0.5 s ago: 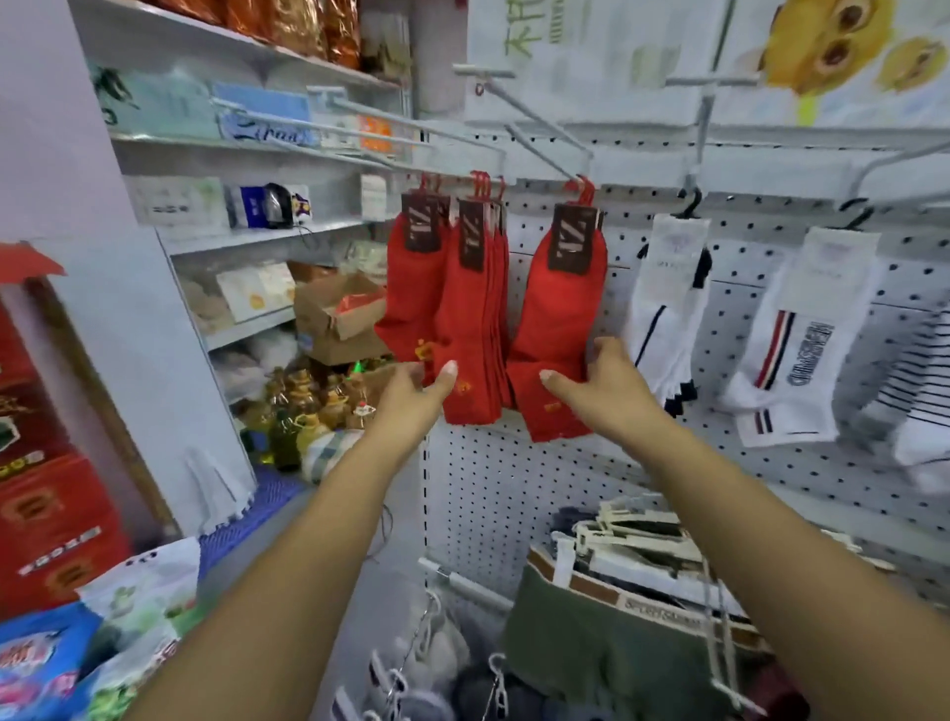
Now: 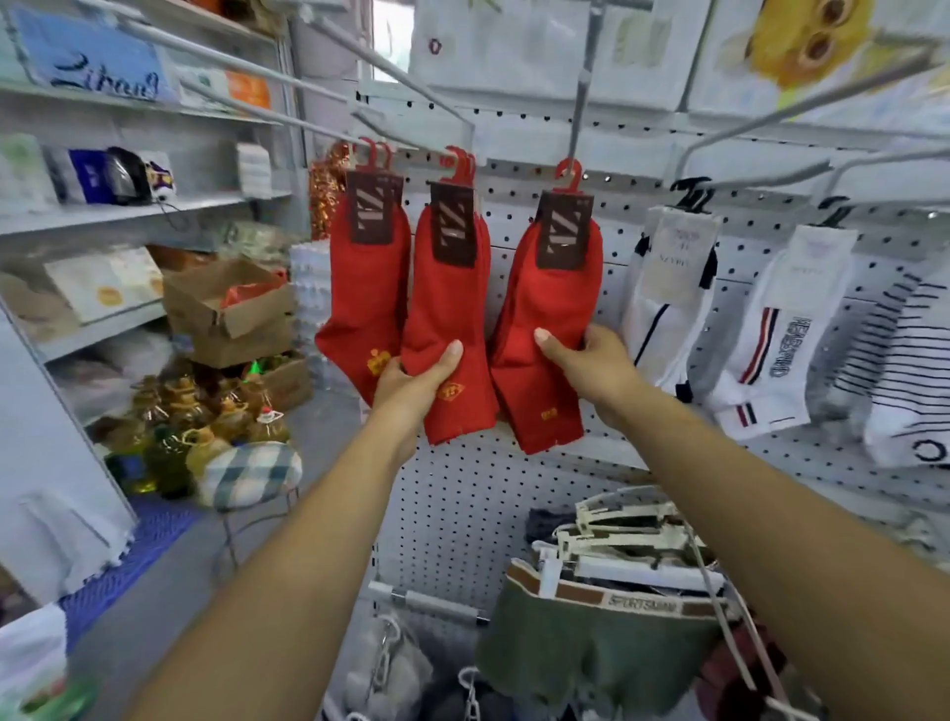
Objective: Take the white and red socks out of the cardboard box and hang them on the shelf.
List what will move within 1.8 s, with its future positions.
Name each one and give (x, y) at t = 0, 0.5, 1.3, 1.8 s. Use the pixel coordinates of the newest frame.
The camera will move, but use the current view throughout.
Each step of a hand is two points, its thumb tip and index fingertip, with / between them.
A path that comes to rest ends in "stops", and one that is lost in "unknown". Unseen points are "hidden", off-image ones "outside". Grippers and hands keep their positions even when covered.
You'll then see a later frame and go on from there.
left hand: (471, 343)/(445, 353) (466, 290)/(427, 271) (362, 208)/(321, 202) (363, 205)/(372, 226)
right hand: (537, 330)/(542, 327) (548, 250)/(573, 247) (558, 214)/(596, 191) (451, 245)/(473, 220)

